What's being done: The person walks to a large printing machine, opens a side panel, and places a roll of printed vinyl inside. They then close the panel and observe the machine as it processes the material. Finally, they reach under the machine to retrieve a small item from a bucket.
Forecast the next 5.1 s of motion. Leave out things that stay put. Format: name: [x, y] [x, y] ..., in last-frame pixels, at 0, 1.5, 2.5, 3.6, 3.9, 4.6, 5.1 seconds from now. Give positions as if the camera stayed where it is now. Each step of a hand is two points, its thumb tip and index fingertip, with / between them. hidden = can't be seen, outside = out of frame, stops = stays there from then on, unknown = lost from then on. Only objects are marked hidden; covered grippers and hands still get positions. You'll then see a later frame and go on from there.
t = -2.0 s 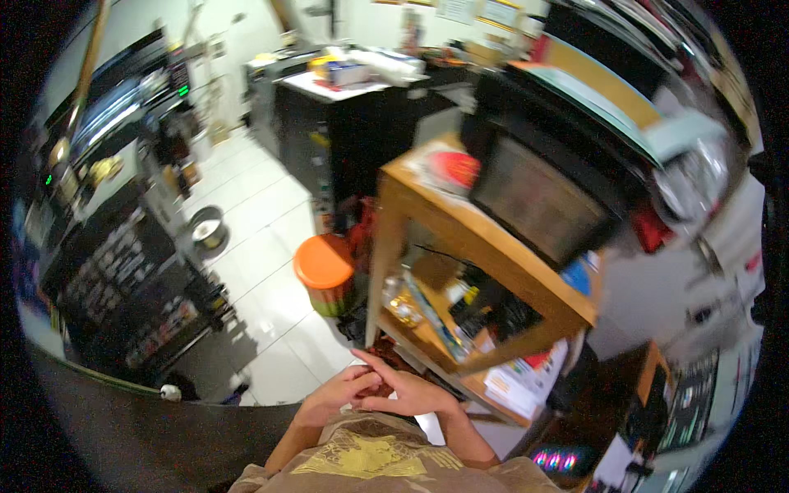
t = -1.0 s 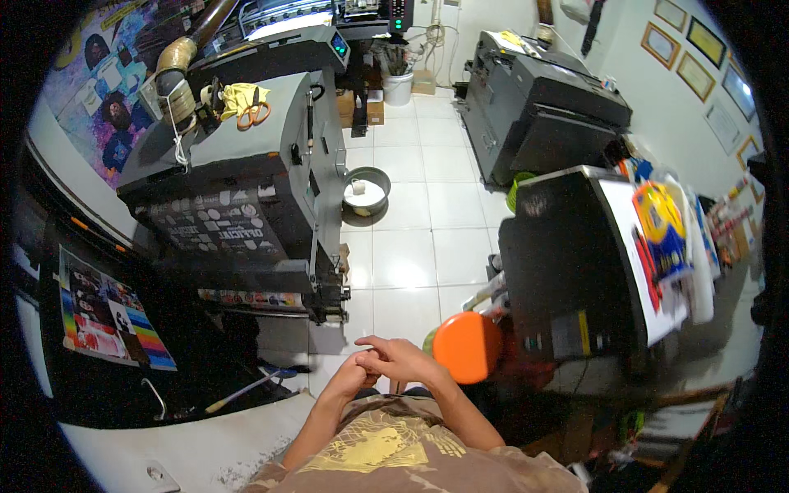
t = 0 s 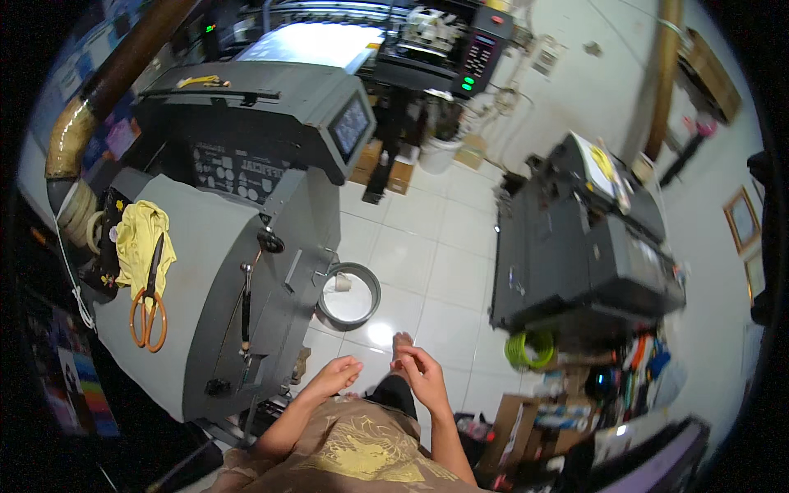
long grey metal powder drawer: [330, 261] [332, 270] [367, 289] [447, 302] [442, 297] [437, 285] [413, 277]
left hand: [362, 364]/[357, 374] [368, 403]/[376, 407] [323, 291]/[314, 308] [434, 339]/[431, 345] [422, 335]/[424, 341] [405, 324]/[404, 334] [371, 320]/[379, 321]
right hand: [406, 356]/[398, 352] [346, 252]/[340, 268] [426, 295]/[423, 307] [544, 308]/[532, 314] [535, 297]/[528, 308] [503, 259]/[510, 271] [448, 224]/[459, 238]

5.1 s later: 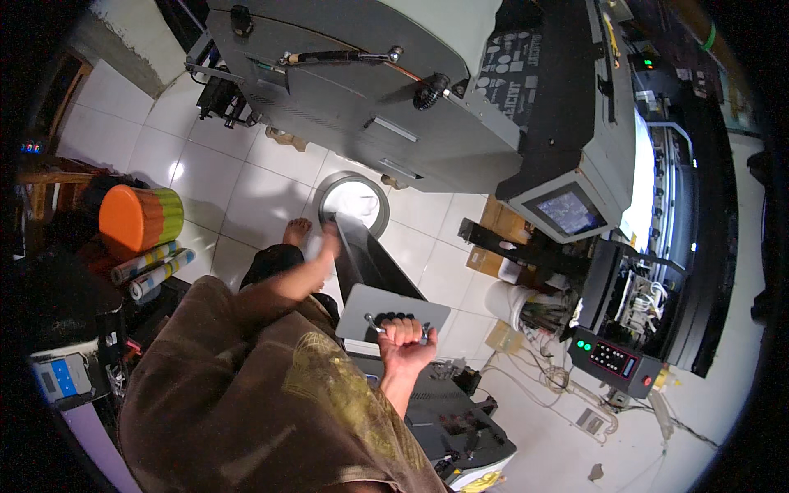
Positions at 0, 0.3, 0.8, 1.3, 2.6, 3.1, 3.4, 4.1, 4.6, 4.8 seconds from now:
long grey metal powder drawer: [374, 281] [374, 263] [378, 262] [362, 260] [361, 255] [369, 297] [374, 324] [348, 338] [361, 307] [370, 298]
left hand: [327, 222]/[326, 230] [350, 218]/[351, 230] [369, 237]/[370, 245] [355, 242]/[347, 247] [359, 245]/[353, 251] [348, 287]/[338, 290] [348, 313]/[343, 315] [321, 328]/[313, 328] [334, 312]/[320, 311] [341, 307]/[328, 304]
right hand: [437, 326]/[418, 340] [451, 313]/[432, 326] [433, 294]/[411, 321] [384, 288]/[387, 324] [381, 298]/[388, 330] [418, 358]/[395, 380] [428, 400]/[403, 409] [371, 424]/[352, 422] [364, 403]/[341, 397] [365, 391]/[344, 382]

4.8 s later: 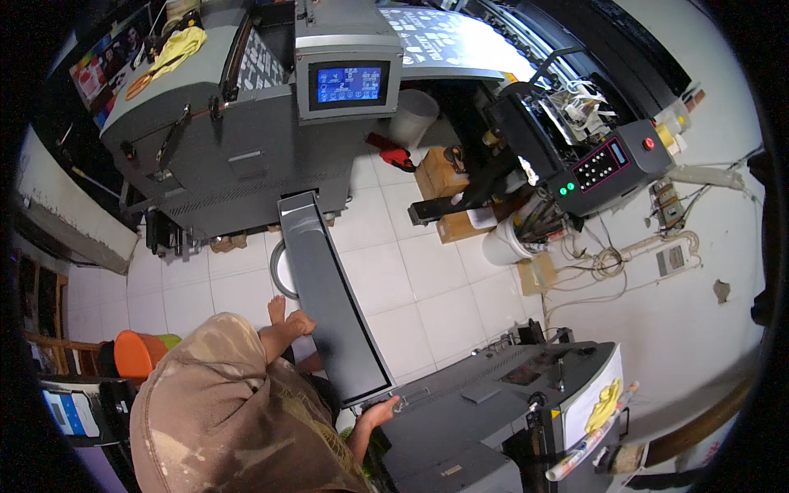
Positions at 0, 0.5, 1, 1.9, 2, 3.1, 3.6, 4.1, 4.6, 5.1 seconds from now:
long grey metal powder drawer: [330, 299] [331, 296] [323, 292] [309, 256] [307, 257] [310, 203] [301, 199] stops
left hand: [314, 324]/[303, 328] [312, 320]/[292, 304] [305, 315]/[289, 307] [225, 305]/[219, 309] [224, 301]/[218, 306] [185, 304]/[184, 312] [183, 306]/[184, 313] [206, 293]/[206, 297] [236, 279]/[235, 285] [421, 265]/[422, 249]
right hand: [399, 397]/[377, 402] [393, 391]/[375, 396] [364, 383]/[367, 386] [350, 313]/[333, 314] [347, 311]/[330, 314] [309, 203]/[307, 212] [308, 284]/[307, 293] [324, 341]/[309, 350] [332, 330]/[325, 335] [414, 340]/[393, 333]

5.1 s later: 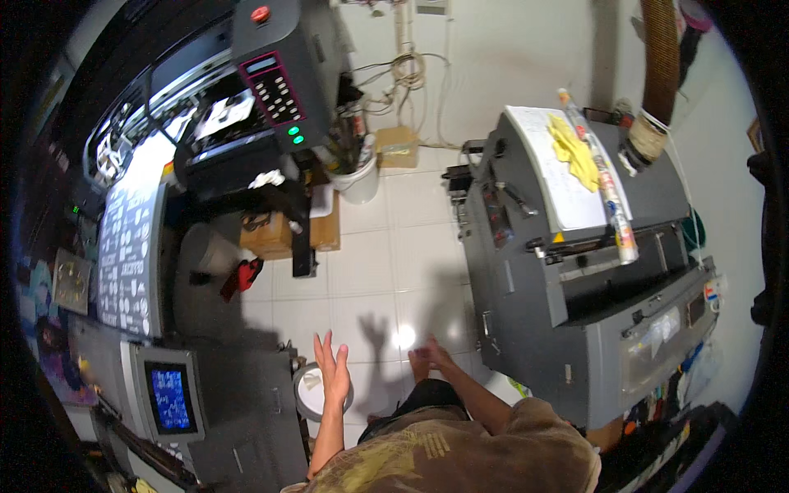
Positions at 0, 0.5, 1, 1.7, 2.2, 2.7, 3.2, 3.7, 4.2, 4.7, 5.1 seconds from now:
roll of film printed with colourful logos: [602, 170] [602, 170] [602, 170] [602, 170] [602, 170] [599, 168] [604, 94] [549, 56] [540, 46] [539, 47] [553, 50]
left hand: [344, 353]/[330, 339] [331, 306]/[322, 284] [294, 266]/[326, 254] [358, 240]/[368, 214] [403, 260]/[394, 251] [443, 215]/[435, 209] [520, 206]/[526, 200] [488, 164]/[488, 169] [491, 147]/[494, 161] [506, 131]/[508, 159] [529, 137]/[515, 149]
right hand: [428, 335]/[417, 349] [375, 301]/[336, 278] [300, 300]/[291, 268] [367, 207]/[330, 228] [565, 124]/[562, 126] [590, 158]/[603, 162] [605, 99]/[597, 97] [555, 46]/[545, 48] [548, 37]/[534, 37] [549, 40]/[534, 40] [566, 43]/[547, 43]

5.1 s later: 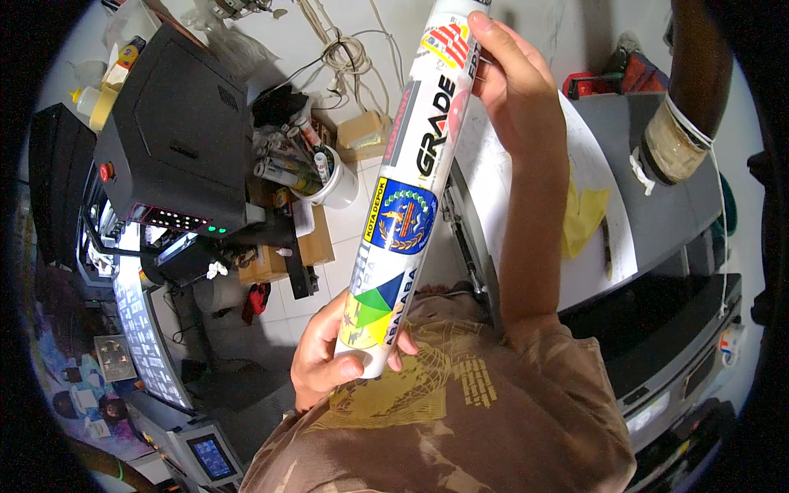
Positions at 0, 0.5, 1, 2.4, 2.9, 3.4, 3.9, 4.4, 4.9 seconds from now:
roll of film printed with colourful logos: [444, 62] [459, 70] [481, 80] [483, 84] [490, 86] [500, 85] [502, 81] [491, 88] [488, 84]
left hand: [357, 365]/[393, 299] [381, 360]/[386, 307] [393, 347]/[388, 298] [352, 345]/[407, 304] [343, 337]/[402, 290] [353, 325]/[400, 277] [390, 319]/[399, 272] [356, 312]/[422, 309] [341, 303]/[421, 315]
right hand: [485, 19]/[449, 25] [485, 18]/[444, 21] [490, 23]/[455, 32] [478, 17]/[435, 26] [483, 16]/[447, 19] [488, 8]/[470, 11] [491, 13]/[487, 9] [481, 19]/[500, 7] [481, 21]/[507, 9]

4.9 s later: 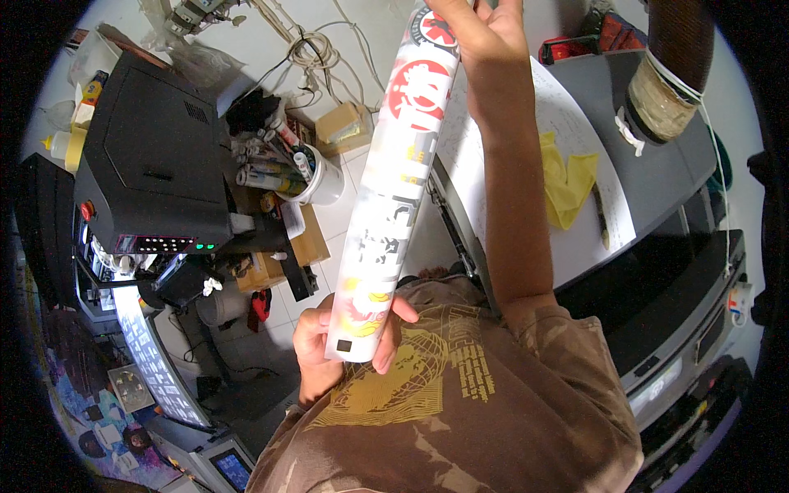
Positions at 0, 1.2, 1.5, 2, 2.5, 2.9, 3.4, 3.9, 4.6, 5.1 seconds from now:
roll of film printed with colourful logos: [428, 55] [417, 59] [452, 74] [603, 135] [588, 142] [86, 406] hidden hidden hidden hidden
left hand: [323, 311]/[410, 311] [392, 346]/[395, 283] [411, 370]/[416, 285] [386, 324]/[392, 284] [245, 471]/[248, 468] [199, 468]/[196, 451] [192, 480]/[188, 463] [167, 465]/[162, 446] [134, 412]/[140, 412] [139, 415]/[138, 428]
right hand: outside outside [445, 12]/outside [592, 117]/[608, 81] [571, 111]/[586, 79] [281, 208]/[265, 178] [222, 323]/[199, 312] [188, 335]/[176, 328] [99, 290]/[105, 286] [85, 298]/[93, 289]

